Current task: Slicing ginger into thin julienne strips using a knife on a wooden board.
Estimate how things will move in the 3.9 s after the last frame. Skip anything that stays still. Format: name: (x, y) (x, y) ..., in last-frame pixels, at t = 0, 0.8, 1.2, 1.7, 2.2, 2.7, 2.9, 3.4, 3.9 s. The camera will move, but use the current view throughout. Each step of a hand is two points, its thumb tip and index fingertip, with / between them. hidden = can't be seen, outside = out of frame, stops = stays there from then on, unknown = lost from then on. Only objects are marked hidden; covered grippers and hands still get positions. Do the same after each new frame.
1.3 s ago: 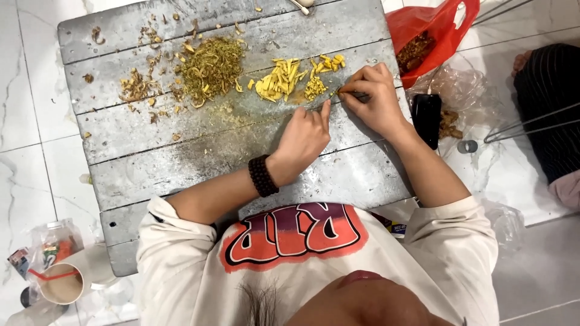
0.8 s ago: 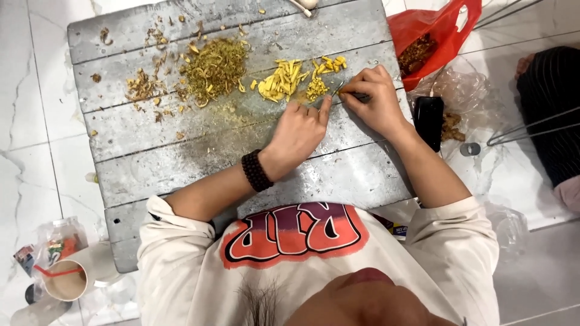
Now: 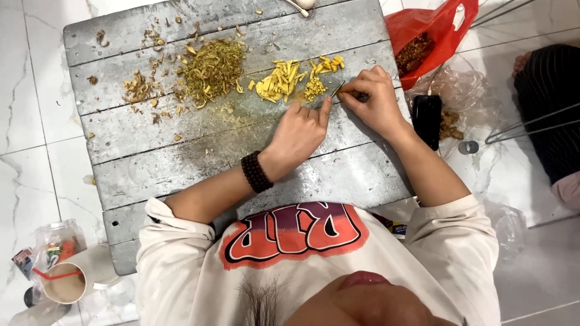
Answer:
small knife: (334, 92) (335, 93) (335, 93) (334, 88) (332, 93) (335, 93) (330, 94) (321, 90) (341, 92)
right hand: (342, 96)/(342, 92) (343, 96)/(343, 92) (343, 93)/(343, 90) (342, 94)/(343, 92) (340, 93)/(342, 91) (343, 93)/(344, 90) (343, 91)/(344, 88) (370, 73)/(364, 67) (357, 89)/(359, 86)

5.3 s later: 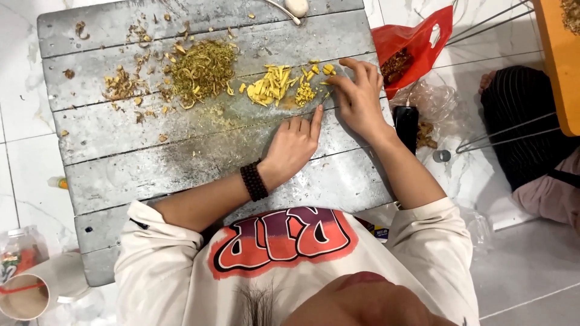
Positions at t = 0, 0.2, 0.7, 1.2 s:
right hand: (338, 91)/(329, 82) (335, 93)/(331, 87) (333, 95)/(334, 93) (332, 97)/(334, 95)

